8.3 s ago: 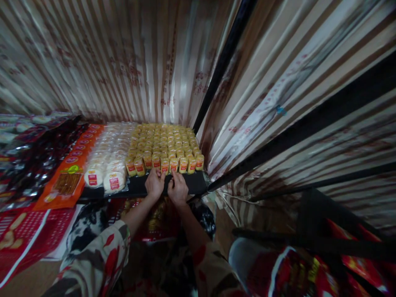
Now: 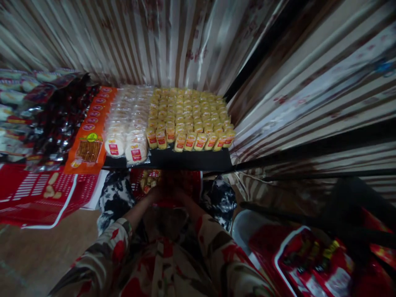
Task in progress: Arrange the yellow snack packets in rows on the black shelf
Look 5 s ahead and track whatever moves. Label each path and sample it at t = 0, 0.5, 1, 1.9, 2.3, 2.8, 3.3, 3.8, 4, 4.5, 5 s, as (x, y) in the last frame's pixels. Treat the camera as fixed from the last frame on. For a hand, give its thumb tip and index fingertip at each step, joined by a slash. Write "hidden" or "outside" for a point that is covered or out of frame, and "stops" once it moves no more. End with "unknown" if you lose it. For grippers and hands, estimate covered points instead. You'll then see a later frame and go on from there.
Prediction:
yellow snack packet with red label: hidden hidden (165, 186) (173, 184) (171, 178) (170, 171) (165, 170) (166, 152) (166, 146) (168, 139) (172, 139)
left hand: (165, 194)/(168, 192) (168, 193)/(170, 191) (163, 191)/(165, 183) (168, 189)/(168, 190) (165, 188)/(166, 187) (164, 182)/(163, 176) (161, 176)/(163, 169) (164, 157)/(163, 152) (164, 149)/(161, 145) (165, 140)/(163, 136) (168, 143)/(166, 137)

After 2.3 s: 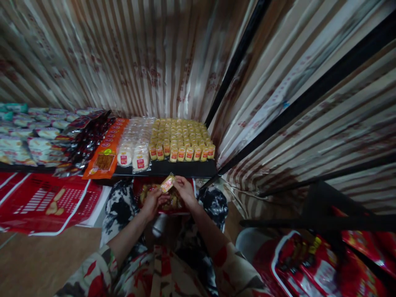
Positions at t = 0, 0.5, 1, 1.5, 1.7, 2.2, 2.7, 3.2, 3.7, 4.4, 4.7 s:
yellow snack packet with red label: (168, 183) (167, 176) (163, 175) (163, 162) (163, 157) (165, 151) stops
left hand: (163, 189)/(164, 189) (162, 183)/(161, 180) (159, 178)/(161, 173) (162, 163)/(161, 160) (162, 158)/(160, 156) (163, 152)/(161, 150) (165, 154)/(164, 151) (165, 153)/(163, 155) (167, 154)/(165, 154) (169, 163)/(170, 162) (167, 183)/(169, 185)
right hand: (173, 181)/(175, 178) (170, 175)/(170, 173) (168, 178)/(165, 170) (168, 166)/(168, 160) (173, 162)/(171, 156) (177, 164)/(173, 156) (177, 164)/(173, 156) (177, 165)/(173, 156) (176, 164)/(173, 157) (177, 165)/(174, 160) (172, 175)/(170, 176)

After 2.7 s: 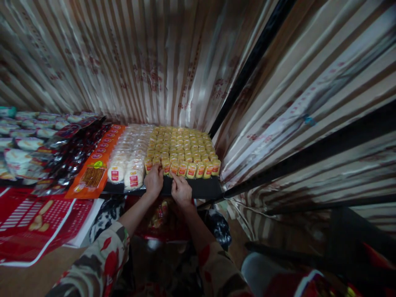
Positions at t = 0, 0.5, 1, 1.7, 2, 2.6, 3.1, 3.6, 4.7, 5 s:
yellow snack packet with red label: hidden hidden hidden hidden hidden hidden hidden hidden (164, 209) (158, 201)
left hand: (162, 170)/(161, 165) (162, 168)/(159, 170) (164, 170)/(163, 169) (166, 180)/(168, 180) (163, 205)/(165, 207) (148, 221)/(146, 220) unknown
right hand: (175, 182)/(171, 171) (175, 182)/(172, 172) (175, 182)/(171, 173) (175, 183)/(172, 177) (169, 197)/(166, 196) (153, 225)/(151, 227) (142, 225)/(143, 222) unknown

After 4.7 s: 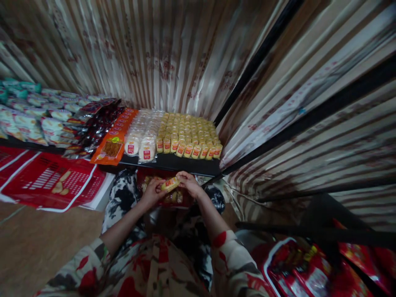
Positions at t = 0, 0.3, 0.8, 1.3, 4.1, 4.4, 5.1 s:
yellow snack packet with red label: (170, 184) (164, 177) (162, 167) (163, 151) (160, 147) stops
yellow snack packet with red label: hidden hidden hidden hidden hidden (157, 186) (164, 177)
left hand: (164, 190)/(165, 183) (162, 184)/(161, 177) (163, 177)/(159, 169) (162, 168)/(164, 158) unknown
right hand: (177, 176)/(177, 177) (175, 174)/(173, 174) (163, 170)/(163, 167) (166, 153)/(165, 149) (160, 190)/(156, 188) (164, 185)/(160, 181) (170, 182)/(168, 179)

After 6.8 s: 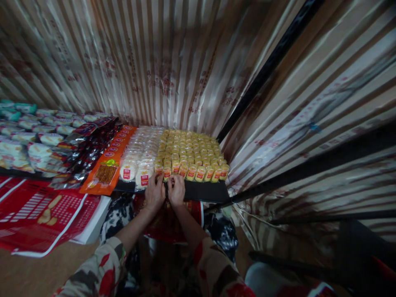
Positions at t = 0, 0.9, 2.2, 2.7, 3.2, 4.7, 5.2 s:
yellow snack packet with red label: hidden hidden hidden hidden (158, 219) (178, 177) (175, 175)

